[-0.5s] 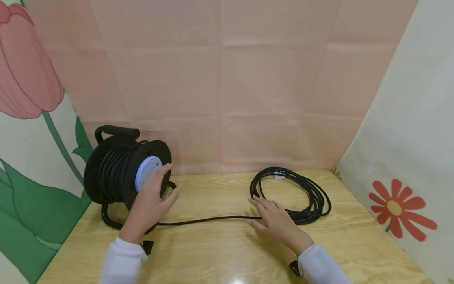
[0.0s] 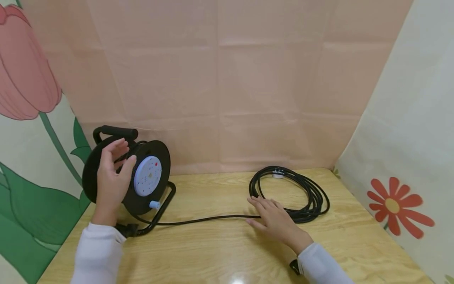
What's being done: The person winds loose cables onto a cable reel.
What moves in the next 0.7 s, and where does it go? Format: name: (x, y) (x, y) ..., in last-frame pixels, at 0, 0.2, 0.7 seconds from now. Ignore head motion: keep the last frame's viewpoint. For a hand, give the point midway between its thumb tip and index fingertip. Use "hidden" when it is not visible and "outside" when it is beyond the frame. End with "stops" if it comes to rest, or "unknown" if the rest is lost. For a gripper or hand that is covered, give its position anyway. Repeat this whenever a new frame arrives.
left hand: (140, 146) (127, 137) (128, 126)

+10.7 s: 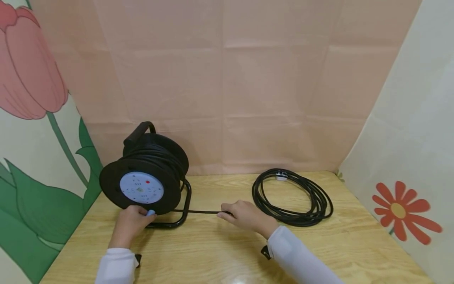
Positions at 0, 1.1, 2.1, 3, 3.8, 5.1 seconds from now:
left hand: (163, 219) (161, 218) (158, 216) (148, 212) (136, 205) (116, 187)
right hand: (234, 218) (245, 217) (272, 206) (284, 199) (281, 196) (275, 199)

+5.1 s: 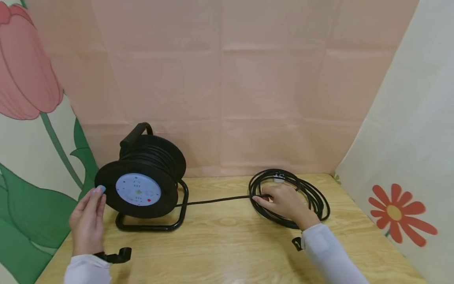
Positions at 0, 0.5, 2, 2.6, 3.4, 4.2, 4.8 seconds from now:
left hand: (111, 189) (107, 182) (132, 168) (150, 169) (171, 178) (177, 184) (186, 197)
right hand: (273, 201) (273, 199) (260, 201) (251, 201) (242, 201) (248, 203) (254, 204)

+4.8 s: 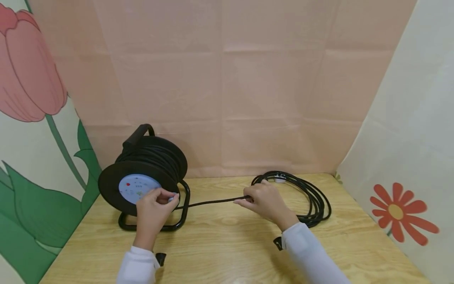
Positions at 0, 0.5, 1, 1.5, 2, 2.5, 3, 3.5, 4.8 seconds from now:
left hand: (188, 196) (185, 202) (182, 214) (177, 217) (166, 220) (158, 219) (150, 216) (146, 215) (134, 207)
right hand: (255, 203) (252, 202) (242, 201) (240, 206) (239, 210) (238, 207) (244, 198) (252, 194) (269, 194)

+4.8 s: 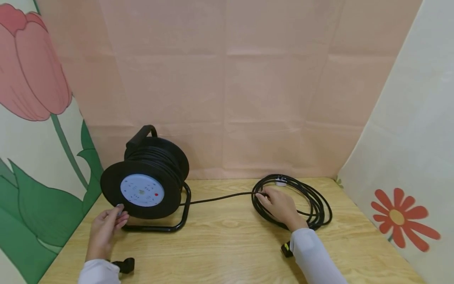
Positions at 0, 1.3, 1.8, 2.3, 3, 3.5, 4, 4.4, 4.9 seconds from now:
left hand: (135, 207) (118, 192) (116, 183) (118, 175) (130, 169) (142, 168) (152, 168) (162, 170) (175, 177)
right hand: (270, 197) (260, 199) (254, 200) (253, 201) (246, 196) (234, 193) (227, 194) (219, 196) (210, 199)

